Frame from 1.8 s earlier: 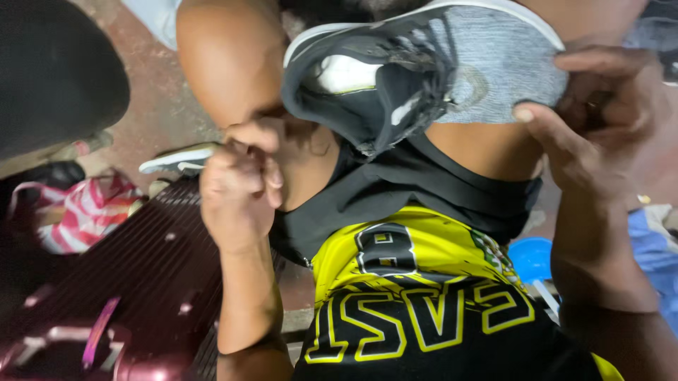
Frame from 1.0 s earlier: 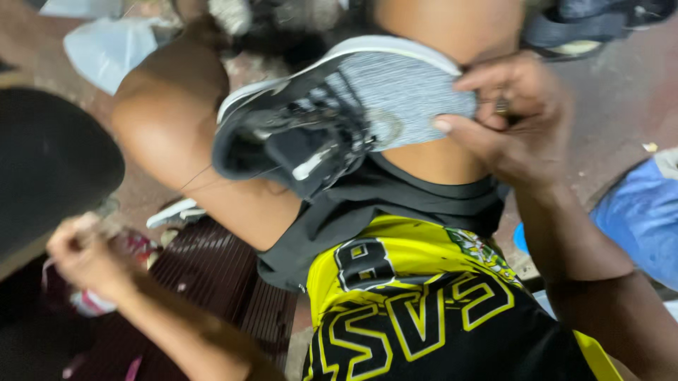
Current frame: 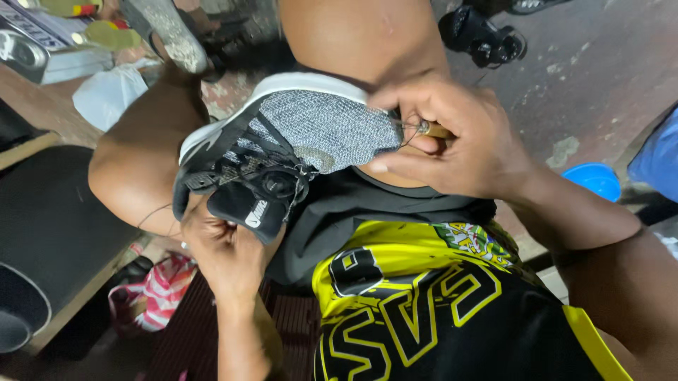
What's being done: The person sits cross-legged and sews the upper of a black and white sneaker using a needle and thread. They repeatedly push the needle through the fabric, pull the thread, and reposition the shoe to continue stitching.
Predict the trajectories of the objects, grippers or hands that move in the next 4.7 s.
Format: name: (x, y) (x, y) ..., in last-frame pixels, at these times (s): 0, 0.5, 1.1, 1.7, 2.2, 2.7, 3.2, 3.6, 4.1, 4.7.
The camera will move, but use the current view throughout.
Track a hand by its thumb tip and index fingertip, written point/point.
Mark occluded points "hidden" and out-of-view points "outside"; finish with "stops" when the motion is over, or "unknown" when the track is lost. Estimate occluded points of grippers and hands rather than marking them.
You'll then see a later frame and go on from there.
black and grey sneaker with white sole: (282, 146) (279, 149) (275, 151) (274, 152) (269, 164) (283, 151) (253, 128) (230, 154) (225, 179) (232, 166)
brass-handled sewing awl needle: (429, 128) (480, 135) (454, 123) (485, 124) (425, 137) (479, 93) (532, 49) (565, 28) (534, 95) (319, 219)
black thread: (154, 214) (427, 133) (411, 139) (435, 145) (140, 220) (127, 226) (401, 81) (408, 56) hidden hidden
left hand: (261, 193)/(263, 199) (256, 191)/(252, 192) (246, 191)/(245, 202) (275, 190)/(247, 159) (272, 210)/(264, 196) (276, 234)/(274, 178) (259, 137)/(271, 108) (226, 159)/(238, 131) (218, 187)/(228, 147) (214, 169)/(236, 129)
right hand: (376, 165)/(377, 103) (452, 175)/(427, 77) (424, 143)/(427, 132) (438, 152)/(449, 155) (384, 134)/(401, 144) (434, 76)/(430, 92) outside/(540, 7) outside (551, 35)/(530, 38) (281, 215)/(282, 206)

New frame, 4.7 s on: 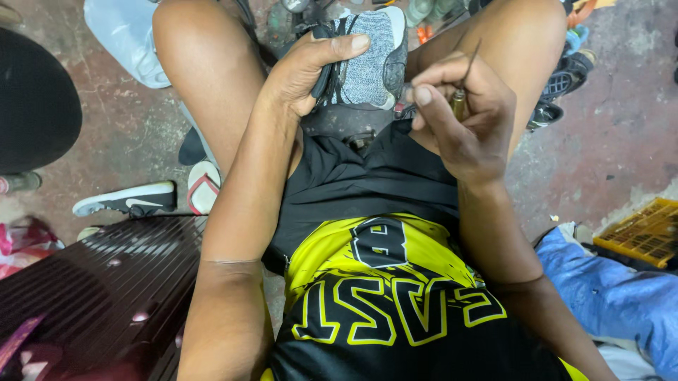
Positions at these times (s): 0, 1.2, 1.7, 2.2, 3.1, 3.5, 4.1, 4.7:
black and grey sneaker with white sole: (355, 61) (337, 47) (343, 43) (337, 43) (330, 36) (331, 34) (313, 67) (322, 85)
brass-handled sewing awl needle: (460, 97) (440, 114) (454, 83) (440, 93) (444, 73) (446, 63) (458, 82) (446, 81)
left hand: (358, 44)/(376, 37) (348, 60)/(346, 23) (336, 48)/(347, 22) (351, 64)/(344, 32) (359, 71)/(344, 44) (372, 70)/(351, 43) (366, 125)/(371, 126) (398, 123)/(399, 112)
right hand: (423, 88)/(425, 82) (444, 100)/(430, 96) (454, 88)/(445, 82) (432, 93)/(424, 72) (443, 77)/(436, 54) (458, 67)/(447, 47) (469, 94)/(460, 79) (462, 100)/(454, 84)

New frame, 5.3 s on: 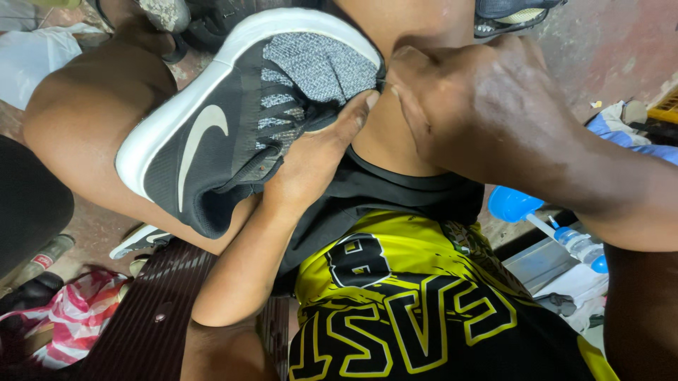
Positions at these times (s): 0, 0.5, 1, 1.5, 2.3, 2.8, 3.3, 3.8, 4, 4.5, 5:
black and grey sneaker with white sole: (246, 111) (252, 122) (266, 122) (282, 111) (263, 121) (253, 120) (251, 112) (250, 112) (249, 112) (245, 108) (244, 113)
brass-handled sewing awl needle: (386, 81) (415, 79) (470, 69) (439, 60) (482, 76) (442, 69) hidden hidden hidden hidden hidden
black thread: hidden hidden (190, 288) (188, 257) hidden hidden hidden hidden hidden hidden hidden
left hand: (361, 120)/(368, 97) (363, 157)/(333, 109) (83, 346)/(98, 324) (168, 276)/(124, 274) (235, 221)/(236, 213) (260, 171)/(255, 138) (255, 148)/(252, 116) (255, 147)/(250, 118) (255, 144)/(250, 116) (258, 146)/(253, 118) (261, 132)/(255, 106)
right hand: (408, 86)/(418, 80) (416, 73)/(423, 72) (426, 73)/(426, 66) (445, 71)/(436, 56) (451, 78)/(436, 66) (461, 78)/(450, 70) (444, 77)/(443, 74) (431, 88)/(426, 75) (429, 91)/(428, 78) (411, 97)/(415, 81) (409, 99)/(417, 88)

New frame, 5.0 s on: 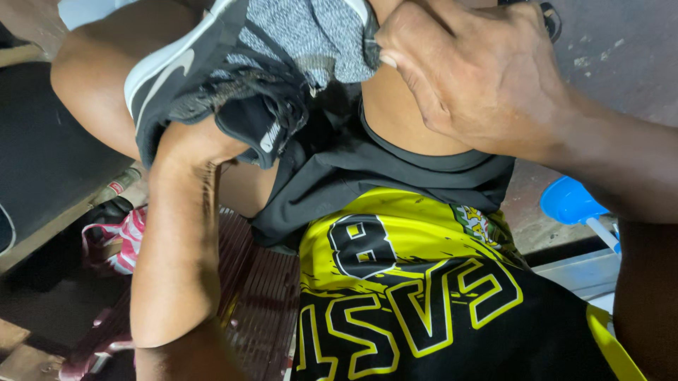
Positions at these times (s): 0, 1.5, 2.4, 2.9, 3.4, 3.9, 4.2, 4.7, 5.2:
black and grey sneaker with white sole: (249, 69) (263, 61) (259, 58) (238, 47) (238, 47) (238, 47) (206, 59) (168, 41) (175, 52)
brass-handled sewing awl needle: hidden (428, 1) (479, 19) (505, 28) (486, 32) (457, 34) (439, 35) (517, 39) (513, 11)
black thread: hidden hidden outside (450, 33) (491, 30) (458, 27) (437, 26) outside (444, 15)
left hand: (262, 90)/(258, 62) (261, 111)/(254, 80) (221, 160)/(230, 140) (465, 87)/(453, 24) (479, 39)/(466, 23) (475, 33)/(462, 25) outside outside outside
right hand: (401, 61)/(408, 47) (434, 18)/outside outside (503, 36)/(604, 29) (498, 42)/(577, 29) (487, 45)/(539, 10) (466, 59)/(454, 77) (450, 15)/outside (475, 22)/(484, 24)

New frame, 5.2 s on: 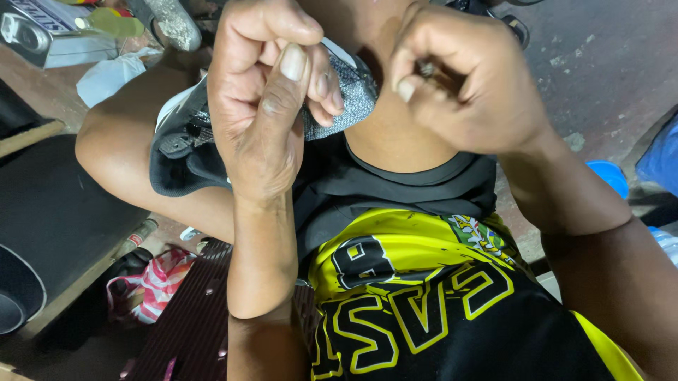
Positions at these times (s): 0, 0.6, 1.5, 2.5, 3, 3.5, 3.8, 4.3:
black and grey sneaker with white sole: (203, 132) (201, 126) (194, 126) (177, 134) (253, 116) (251, 117) (251, 118) (283, 105)
brass-handled sewing awl needle: (428, 70) (428, 116) (453, 84) (441, 75) (484, 88) (459, 103) (448, 110) (523, 55)
black thread: (376, 83) (367, 84) (377, 62) (385, 94) (425, 168) (410, 118) (419, 122) (430, 71)
left hand: (295, 50)/(304, 47) (286, 47)/(296, 49) (285, 48)/(293, 50) (265, 50)/(275, 44) (423, 138)/(397, 41) (421, 130)/(372, 17) (417, 134)/(366, 10) (202, 175)/(200, 164)
right hand: (406, 79)/(410, 80) (409, 108)/(396, 95) (422, 68)/(412, 53) (435, 101)/(440, 104) (418, 114)/(430, 97) (561, 21)/(567, 8) (460, 82)/(463, 60) (509, 66)/(499, 5)

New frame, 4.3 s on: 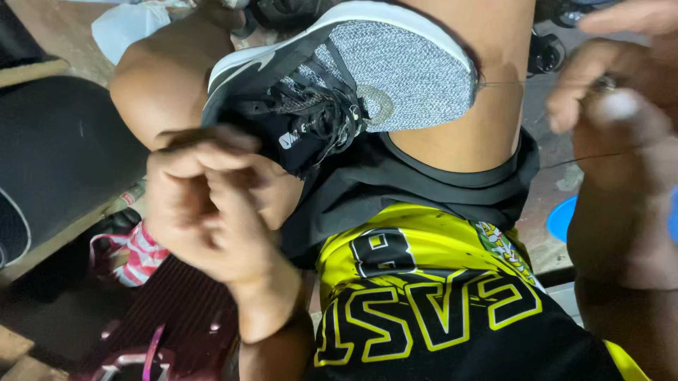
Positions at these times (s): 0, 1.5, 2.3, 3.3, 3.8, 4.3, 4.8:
black and grey sneaker with white sole: (339, 90) (337, 85) (325, 94) (305, 99) (333, 99) (321, 71) (310, 80)
brass-handled sewing awl needle: (604, 83) (525, 78) (533, 110) (533, 108) (501, 111) (479, 74) hidden
black thread: (514, 83) (476, 121) (482, 150) (475, 135) (475, 129) (460, 101) (520, 77)
left hand: (237, 151)/(239, 139) (275, 166)/(263, 132) (295, 128)/(281, 152) (269, 146)/(260, 126) (262, 143)/(263, 114) (267, 132)/(266, 112) (291, 129)/(261, 105)
right hand: (590, 92)/(587, 24) (450, 101)/(489, 39) (487, 151)/(519, 26) (506, 127)/(515, 119) (452, 160)/(485, 86) (439, 106)/(465, 36) (559, 86)/(564, 83)

